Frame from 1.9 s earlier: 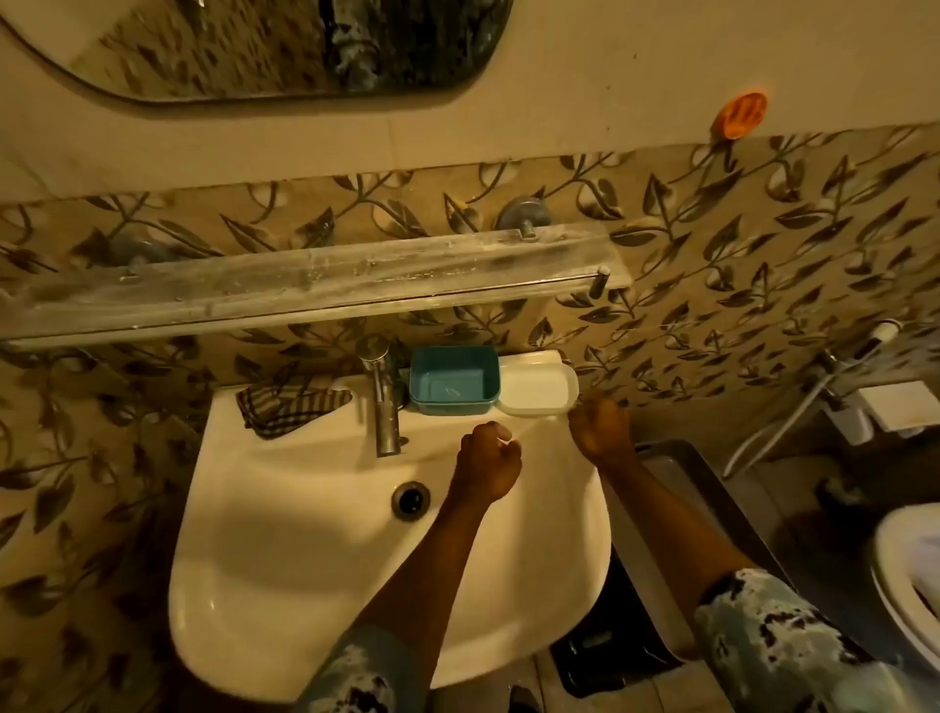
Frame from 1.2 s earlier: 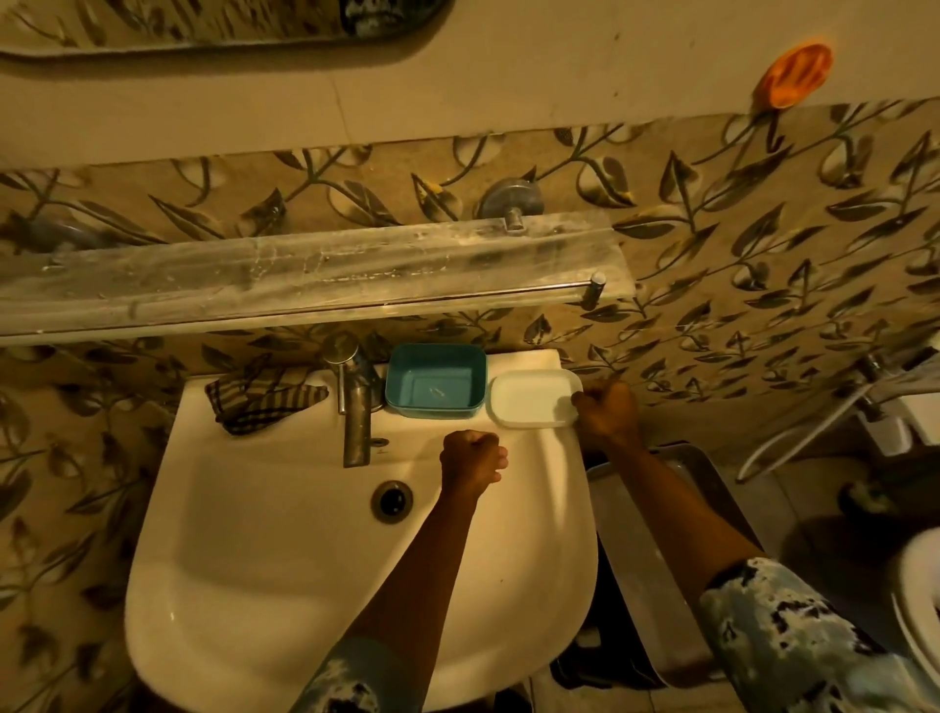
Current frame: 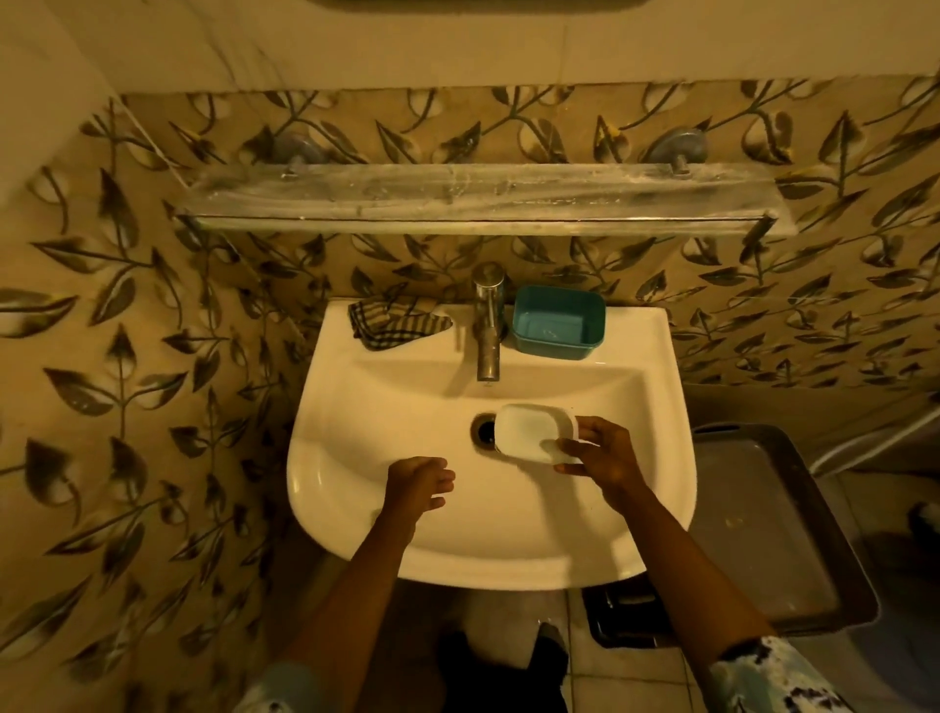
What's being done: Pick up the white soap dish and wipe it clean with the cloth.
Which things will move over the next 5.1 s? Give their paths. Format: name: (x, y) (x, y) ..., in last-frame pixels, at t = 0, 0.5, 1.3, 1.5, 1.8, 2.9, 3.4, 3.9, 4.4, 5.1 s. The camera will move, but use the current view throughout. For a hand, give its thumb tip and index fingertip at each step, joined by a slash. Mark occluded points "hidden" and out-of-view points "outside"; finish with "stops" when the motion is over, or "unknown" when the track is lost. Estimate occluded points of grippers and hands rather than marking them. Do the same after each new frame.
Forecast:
white soap dish: (535, 434) (539, 414) (556, 414) (547, 409) (552, 405) (525, 432) (516, 447) (520, 462) (519, 434) (550, 452)
checkered cloth: (394, 323) (394, 323) (394, 323) (394, 323) (394, 323) (406, 326) (419, 423) (489, 432) (564, 456) (514, 429)
left hand: (441, 464)/(446, 467) (450, 454)/(457, 456) (460, 446)/(468, 451) (460, 445)/(467, 448) (454, 432)/(461, 435) (386, 330)/(372, 324) (410, 406)/(405, 400) (497, 452)/(479, 420) (552, 482)/(581, 442) (529, 464)/(523, 427)
right hand: (556, 446)/(565, 429) (553, 434)/(564, 406) (571, 444)/(577, 408) (564, 431)/(569, 398) (564, 431)/(574, 400) (543, 450)/(552, 442) (538, 446)/(532, 443) (517, 469)/(514, 423) (582, 421)/(542, 418) (558, 428)/(546, 414)

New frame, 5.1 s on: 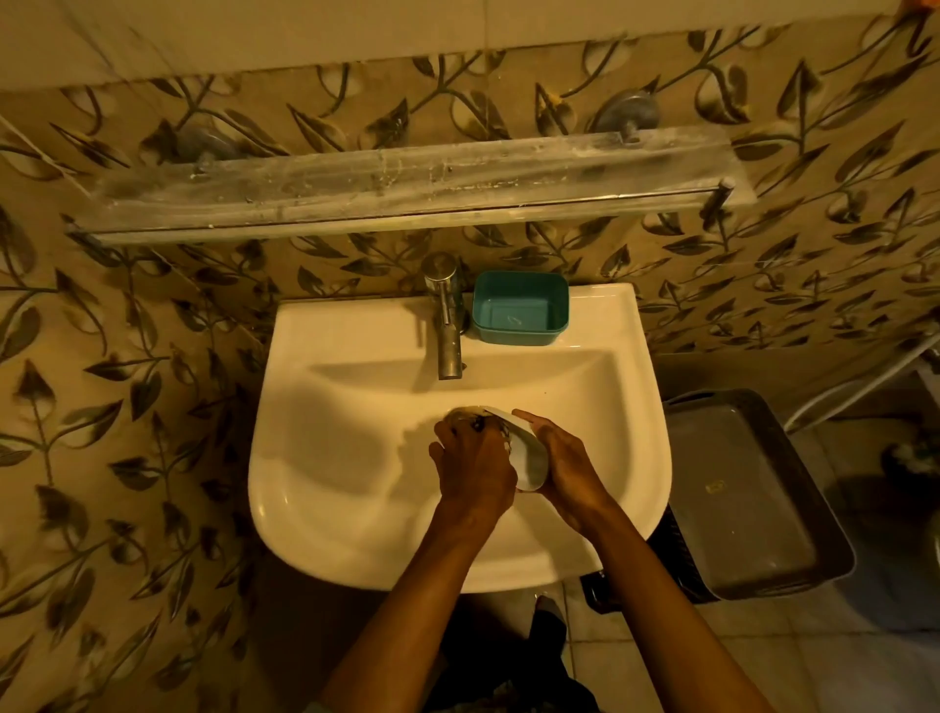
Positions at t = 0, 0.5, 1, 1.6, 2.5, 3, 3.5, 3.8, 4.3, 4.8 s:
white soap dish: (517, 450) (505, 427) (521, 431) (531, 442) (508, 432) (523, 420) (548, 459) (541, 445) (565, 418) (532, 440)
checkered cloth: (482, 426) (524, 448) (497, 436) (497, 427) (528, 512) (505, 446) (539, 469) (528, 474) (515, 476) (489, 439)
left hand: (498, 462)/(491, 423) (538, 476)/(544, 456) (507, 473)/(508, 437) (498, 475)/(502, 429) (531, 482)/(551, 477) (497, 436)/(512, 417) (534, 496)/(534, 434) (521, 497)/(503, 452) (490, 473)/(511, 456) (468, 430)/(489, 412)
right hand: (525, 423)/(511, 409) (550, 418)/(529, 398) (548, 412)/(530, 397) (554, 427)/(529, 424) (539, 433)/(519, 419) (547, 428)/(521, 420) (560, 429)/(540, 427) (562, 410)/(542, 411) (606, 410)/(586, 407) (521, 443)/(528, 419)

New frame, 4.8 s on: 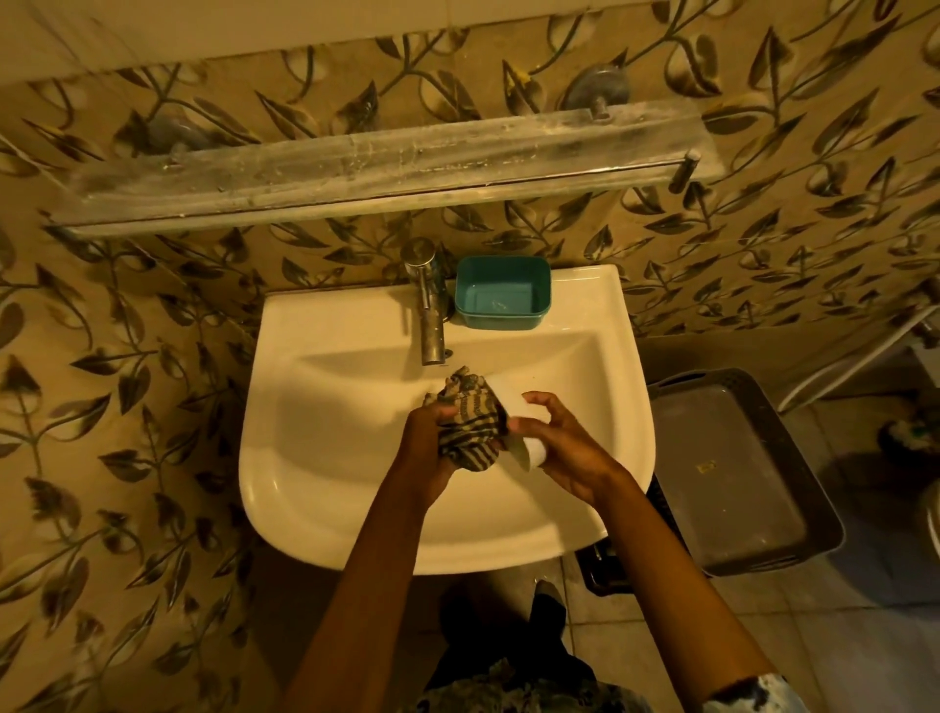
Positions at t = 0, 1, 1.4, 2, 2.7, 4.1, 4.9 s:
white soap dish: (514, 420) (502, 456) (513, 453) (490, 468) (546, 450) (532, 438) (537, 428)
checkered cloth: (470, 420) (481, 385) (490, 412) (472, 396) (512, 429) (497, 447) (523, 454)
left hand: (451, 413)/(472, 394) (473, 396)/(484, 387) (480, 418)/(488, 410) (469, 402)/(485, 394) (507, 476)/(528, 423) (490, 490)/(507, 442) (528, 489)/(558, 451)
right hand: (502, 423)/(510, 400) (500, 518)/(498, 424) (515, 512)/(515, 426) (507, 438)/(502, 464) (574, 412)/(511, 416) (552, 423)/(534, 416) (553, 426)/(528, 423)

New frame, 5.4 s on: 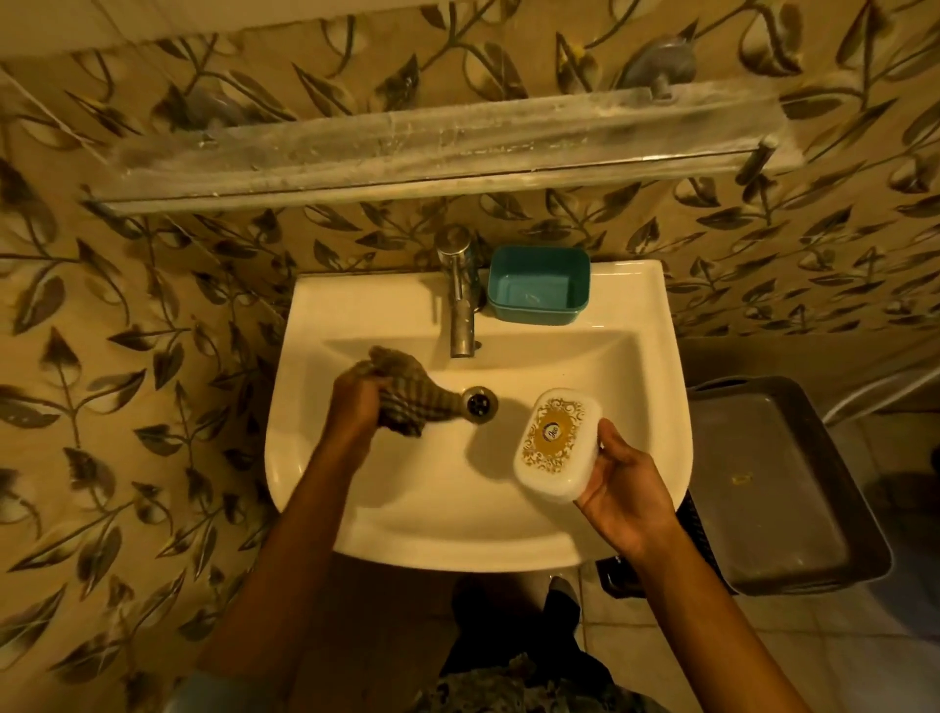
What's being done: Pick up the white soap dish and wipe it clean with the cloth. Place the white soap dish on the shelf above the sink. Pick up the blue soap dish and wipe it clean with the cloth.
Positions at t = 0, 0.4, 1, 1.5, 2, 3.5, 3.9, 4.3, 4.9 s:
white soap dish: (557, 444) (535, 451) (476, 358) (377, 102) (314, 100) (324, 142) stops
checkered cloth: (408, 394) (397, 284) (389, 295) (389, 295) (389, 295) (389, 295) (389, 295) (389, 295) (402, 290)
blue soap dish: (538, 284) (538, 284) (538, 284) (538, 284) (538, 284) (538, 284) (540, 285) (564, 343) (523, 459)
left hand: (382, 374)/(403, 376) (357, 265)/(365, 270) (481, 380)/(470, 319) (303, 137)/(282, 135) (255, 137)/(241, 133) (450, 373)/(459, 367) (455, 404)/(464, 398) (443, 423)/(454, 418) (404, 319)/(380, 278)
right hand: (596, 424)/(563, 405) (568, 426)/(538, 412) (480, 390)/(467, 361) (430, 134)/(409, 90) (371, 127)/(364, 110) (546, 327)/(550, 292) (550, 323)/(542, 306) (568, 378)/(566, 363) (536, 466)/(523, 469)

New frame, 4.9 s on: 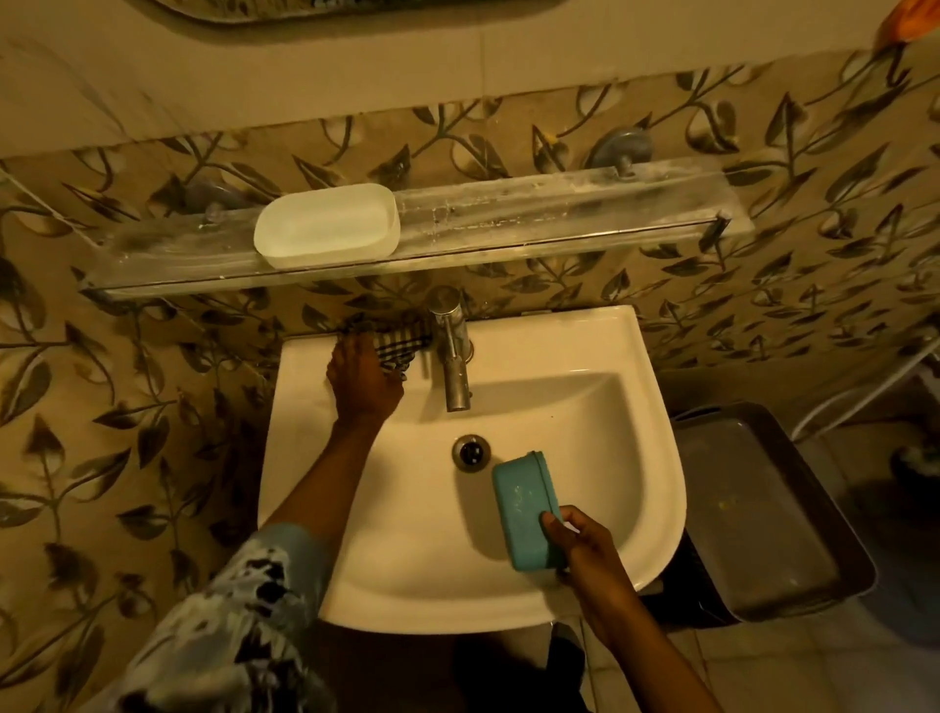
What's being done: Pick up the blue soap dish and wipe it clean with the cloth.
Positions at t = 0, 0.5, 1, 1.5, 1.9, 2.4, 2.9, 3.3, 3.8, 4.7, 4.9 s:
checkered cloth: (394, 348) (381, 376) (462, 458) (528, 477) (539, 426) (536, 419) (541, 408) (547, 496) (505, 539) (541, 508) (504, 440)
blue soap dish: (529, 510) (532, 482) (519, 466) (534, 449) (539, 487) (532, 496) (519, 500) (563, 481) (545, 513) (546, 466) (539, 507)
left hand: (398, 377)/(372, 339) (394, 381)/(368, 390) (469, 463)/(469, 454) (522, 514)/(522, 473) (516, 455)/(536, 415) (522, 436)/(537, 401) (519, 417)/(546, 392) (518, 520)/(546, 471) (493, 547)/(511, 508) (523, 546)/(546, 483) (481, 459)/(507, 416)
right hand: (542, 516)/(529, 520) (550, 482)/(535, 486) (534, 473)/(522, 454) (547, 470)/(530, 437) (541, 477)/(529, 448) (534, 473)/(519, 451) (529, 482)/(515, 456) (579, 480)/(540, 454) (571, 467)/(543, 463) (552, 501)/(522, 495) (524, 525)/(507, 528)

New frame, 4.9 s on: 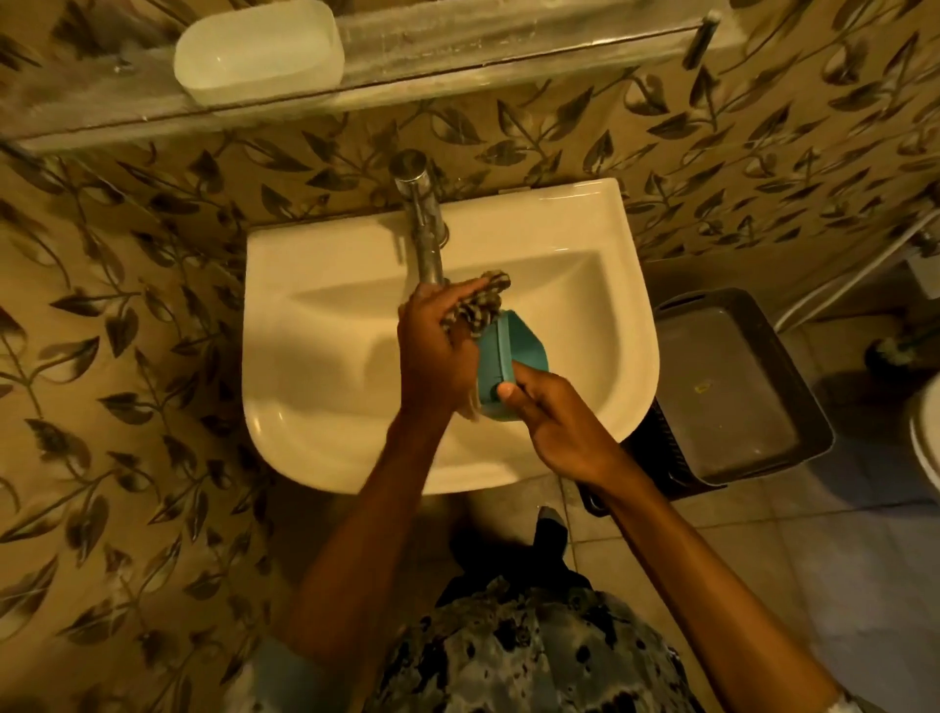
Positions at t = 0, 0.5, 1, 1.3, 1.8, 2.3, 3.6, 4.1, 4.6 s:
checkered cloth: (474, 306) (453, 335) (483, 391) (492, 396) (524, 364) (523, 363) (508, 323) (513, 337) (507, 327)
blue soap dish: (508, 363) (522, 351) (543, 367) (542, 371) (528, 388) (530, 370) (510, 313) (523, 319) (515, 320)
left hand: (451, 323)/(477, 280) (447, 320)/(456, 291) (538, 380)/(507, 349) (501, 382)/(487, 354) (516, 406)/(533, 346) (508, 397)/(535, 355) (503, 358)/(518, 316) (509, 389)/(530, 337) (507, 376)/(523, 326)
right hand: (493, 379)/(479, 388) (497, 411)/(500, 419) (517, 447)/(492, 377) (545, 369)/(535, 334) (539, 380)/(506, 391) (546, 359)/(514, 359) (525, 317)/(504, 292) (543, 325)/(526, 302) (531, 331)/(514, 305)

